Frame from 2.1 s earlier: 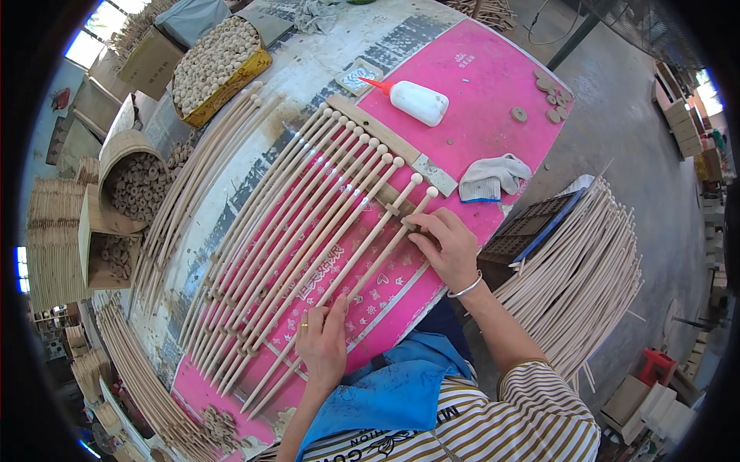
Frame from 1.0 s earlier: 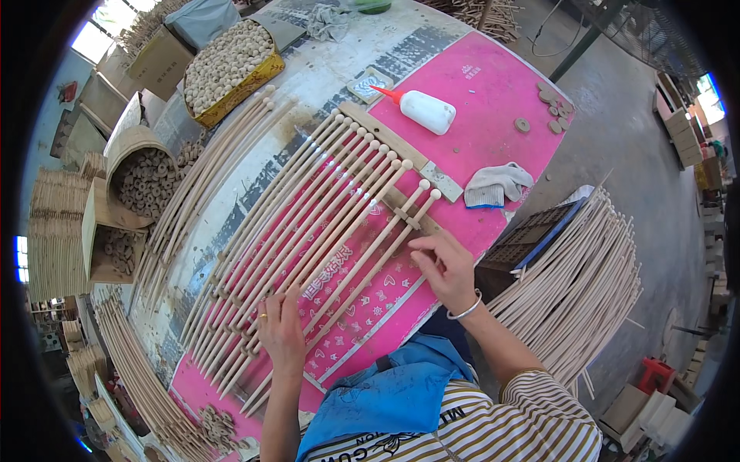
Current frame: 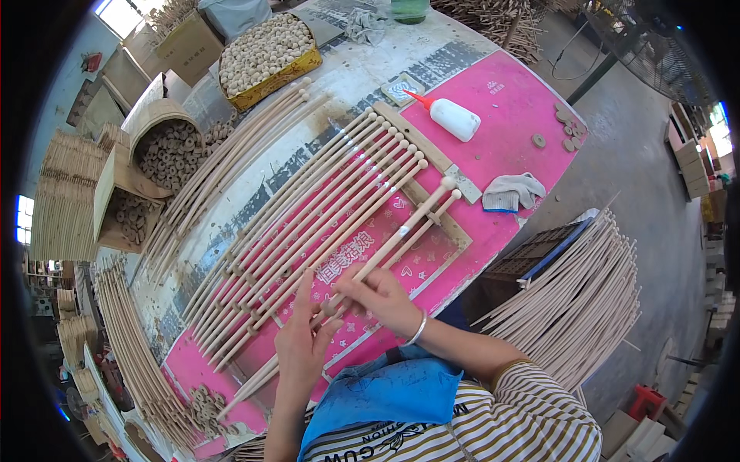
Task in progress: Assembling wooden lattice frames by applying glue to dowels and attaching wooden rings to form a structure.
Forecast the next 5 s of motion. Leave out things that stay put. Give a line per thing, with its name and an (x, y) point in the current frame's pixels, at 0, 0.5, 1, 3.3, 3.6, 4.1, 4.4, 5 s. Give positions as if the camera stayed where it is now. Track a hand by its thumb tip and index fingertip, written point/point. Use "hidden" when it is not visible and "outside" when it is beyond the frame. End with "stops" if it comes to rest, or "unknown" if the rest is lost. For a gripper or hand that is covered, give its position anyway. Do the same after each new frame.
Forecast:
ball-tipped wooden dowel: (346, 290) (342, 300) (341, 306) (341, 262) stops
ball-tipped wooden dowel: (317, 260) (317, 260) (317, 260) (317, 260) (317, 260) (317, 260) (315, 263) (353, 274)
small wooden ring: (330, 308) (375, 263) (391, 251) hidden hidden (417, 195) stops
left hand: (333, 319)/(310, 279) (313, 335)/(302, 303) (314, 339)/(314, 318) (335, 275)/(340, 256) (333, 277)/(339, 258) (317, 279)/(317, 260) (307, 277)/(313, 259) (271, 342)/(259, 311)
right hand: (343, 283)/(335, 289) (376, 271)/(364, 258) (394, 259)/(383, 244) (419, 202)/(412, 188) (417, 201)/(413, 194) (427, 197)/(422, 189) (431, 210)/(428, 202) (397, 231)/(384, 245)

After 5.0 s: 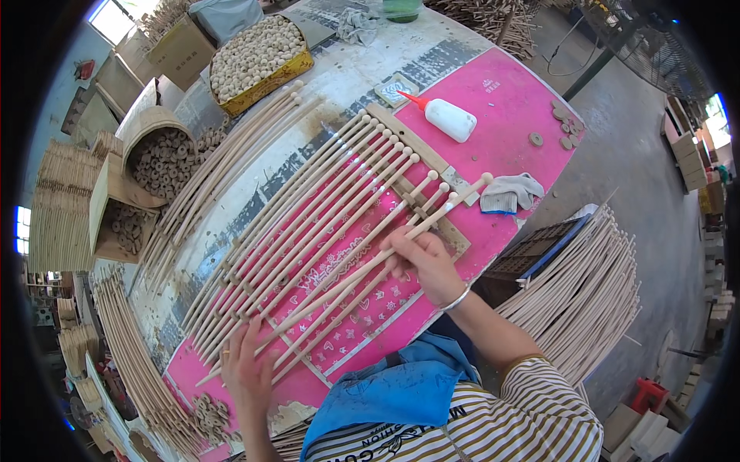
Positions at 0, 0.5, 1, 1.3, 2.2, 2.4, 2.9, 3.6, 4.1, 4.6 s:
ball-tipped wooden dowel: (350, 282) (340, 306) (350, 308) (348, 310) (352, 321) (358, 319) (376, 306) stops
small wooden ring: hidden (306, 338) (338, 321) (360, 298) (413, 267) (421, 263) (440, 237) stops
left hand: (271, 351)/(257, 320) (310, 349)/(301, 317) (333, 331)/(316, 287) (331, 334)/(312, 291) (346, 331)/(346, 309) (356, 325)/(358, 308) (386, 305)/(389, 285) (380, 302)/(388, 280) (378, 303)/(387, 280) (298, 292)/(295, 274)
right hand: (394, 237)/(381, 251) (355, 283)/(346, 294) (353, 319)/(339, 293) (361, 307)/(351, 292) (417, 276)/(409, 266) (425, 271)/(419, 265) (445, 246)/(451, 242) (443, 243)/(451, 242) (444, 242)/(451, 241) (457, 245)/(462, 240)

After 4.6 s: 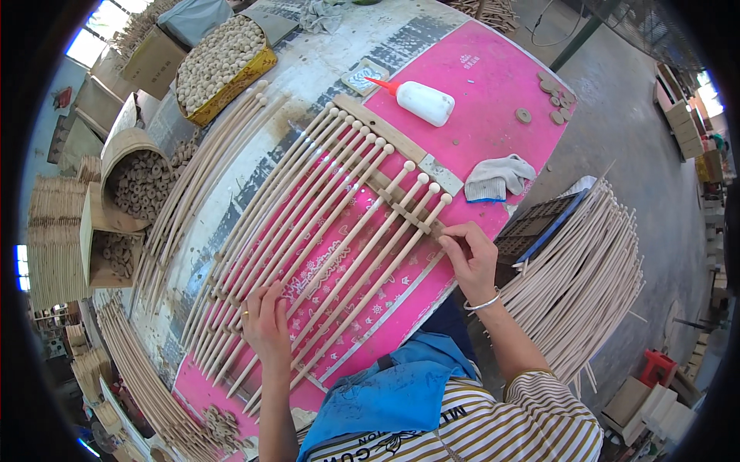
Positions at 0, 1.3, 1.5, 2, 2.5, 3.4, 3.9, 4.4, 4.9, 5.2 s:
ball-tipped wooden dowel: (288, 264) (326, 298) (324, 302) (322, 313) (317, 318) (318, 310) (303, 269) stops
ball-tipped wooden dowel: (279, 256) (279, 256) (279, 256) (279, 256) (279, 256) (279, 256) (279, 256) (279, 256) (283, 259) (299, 288)
small wooden ring: hidden hidden (308, 324) (344, 277) (364, 261) (371, 247) (367, 188) (372, 187) (371, 189) hidden
left hand: (282, 302)/(277, 284) (284, 349)/(278, 326) (309, 332)/(290, 295) (297, 344)/(285, 313) (296, 347)/(295, 328) (298, 331)/(299, 314) (304, 271)/(306, 256) (312, 268)/(310, 251) (274, 278)/(277, 256) (275, 318)/(278, 289)
right hand: (442, 238)/(446, 233) (335, 273)/(330, 286) (315, 300)/(308, 303) (347, 287)/(336, 273) (363, 274)/(352, 249) (374, 251)/(372, 247) (412, 211)/(408, 208) (413, 215)/(407, 211) (392, 236)/(385, 232) (328, 250)/(316, 258)

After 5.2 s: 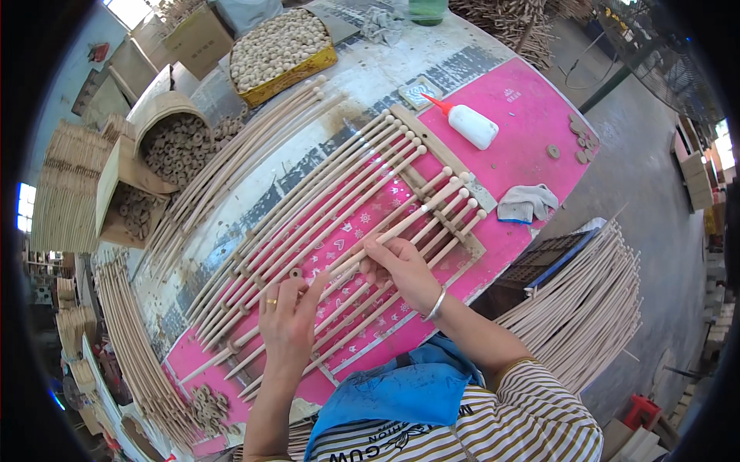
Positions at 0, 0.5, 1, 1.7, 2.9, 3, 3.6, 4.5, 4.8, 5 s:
ball-tipped wooden dowel: (331, 277) (340, 278) (342, 293) (331, 304) (357, 275) (358, 274) (356, 271) (332, 287) hidden hidden
ball-tipped wooden dowel: (305, 246) (305, 246) (305, 246) (305, 246) (305, 246) (305, 246) (305, 246) (297, 245) (314, 263) (328, 274)
small wooden ring: (232, 346) (260, 345) (330, 306) (386, 249) (429, 209) (430, 210) hidden hidden hidden hidden
small wooden ring: hidden hidden hidden hidden hidden hidden hidden (238, 316) (228, 350) (237, 356)
left hand: (304, 301)/(316, 272) (262, 352)/(259, 332) (318, 319)/(310, 287) (309, 332)/(311, 314) (349, 287)/(355, 269) (349, 287)/(355, 270) (352, 287)/(356, 268) (290, 264)/(293, 252) (281, 298)/(283, 281) (280, 291)/(282, 271)
right hand: (373, 243)/(358, 249) (367, 248)/(352, 258) (336, 306)/(322, 291) (392, 255)/(382, 243) (463, 236)/(456, 229) (462, 237)/(455, 230) (457, 241)/(449, 233) (372, 264)/(362, 254) (329, 239)/(318, 249) (345, 241)/(335, 255)

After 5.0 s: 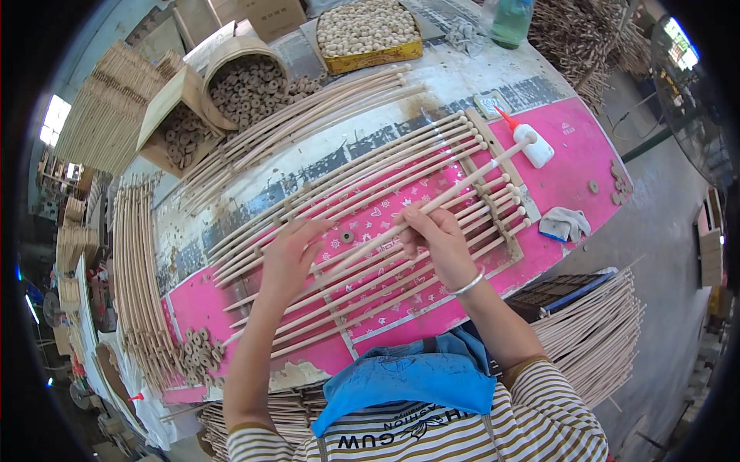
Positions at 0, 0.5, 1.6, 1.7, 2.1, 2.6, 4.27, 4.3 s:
ball-tipped wooden dowel: (375, 244) (390, 265) (364, 260) (362, 263) (350, 272) (353, 270) (378, 225) (377, 224)
small wooden ring: (265, 300) (287, 324) (353, 267) (365, 258) (418, 223) (424, 222) (469, 187) (469, 187)
left hand: (325, 247)/(333, 228) (289, 196)/(286, 173) (345, 275)/(343, 243) (340, 281)/(338, 250) (320, 299)/(324, 280) (320, 296)/(325, 281) (377, 225)/(383, 216) (377, 225)/(382, 216)
right hand: (410, 211)/(395, 223) (429, 227)/(415, 240) (356, 264)/(347, 252) (364, 261)/(354, 247) (414, 222)/(407, 214) (428, 228)/(423, 224) (472, 228)/(463, 223) (471, 229)/(462, 224)

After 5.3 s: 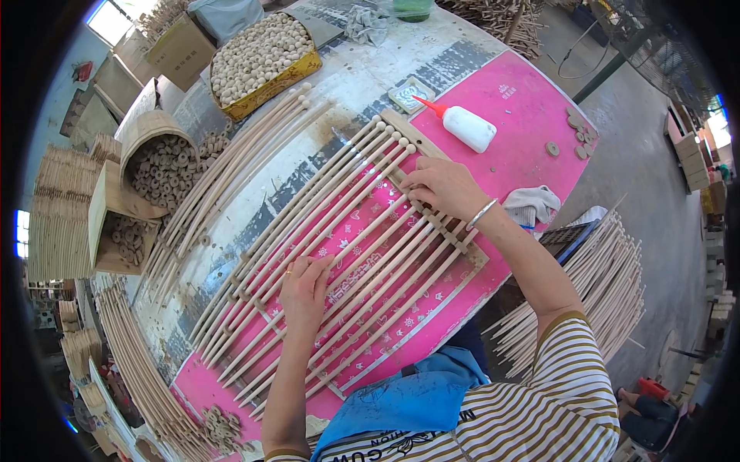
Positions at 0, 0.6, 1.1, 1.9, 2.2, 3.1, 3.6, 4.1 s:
ball-tipped wooden dowel: (302, 253) (298, 256) (324, 274) (328, 302) (313, 316) (316, 310) (304, 257) (309, 254)
small wooden ring: hidden hidden (258, 340) (312, 319) (351, 265) (373, 253) (386, 179) (388, 174)
left hand: (324, 271)/(325, 258) (285, 277)/(287, 262) (256, 358)/(244, 339) (303, 336)/(300, 323) (289, 350)/(286, 338) (291, 339)/(289, 328) (308, 257)/(307, 249) (319, 253)/(318, 244)
right hand: (413, 195)/(408, 188) (381, 256)/(379, 247) (373, 225)/(356, 240) (316, 323)/(304, 304) (351, 278)/(339, 260) (377, 262)/(375, 256) (384, 263)/(379, 262) (385, 264)/(377, 261)

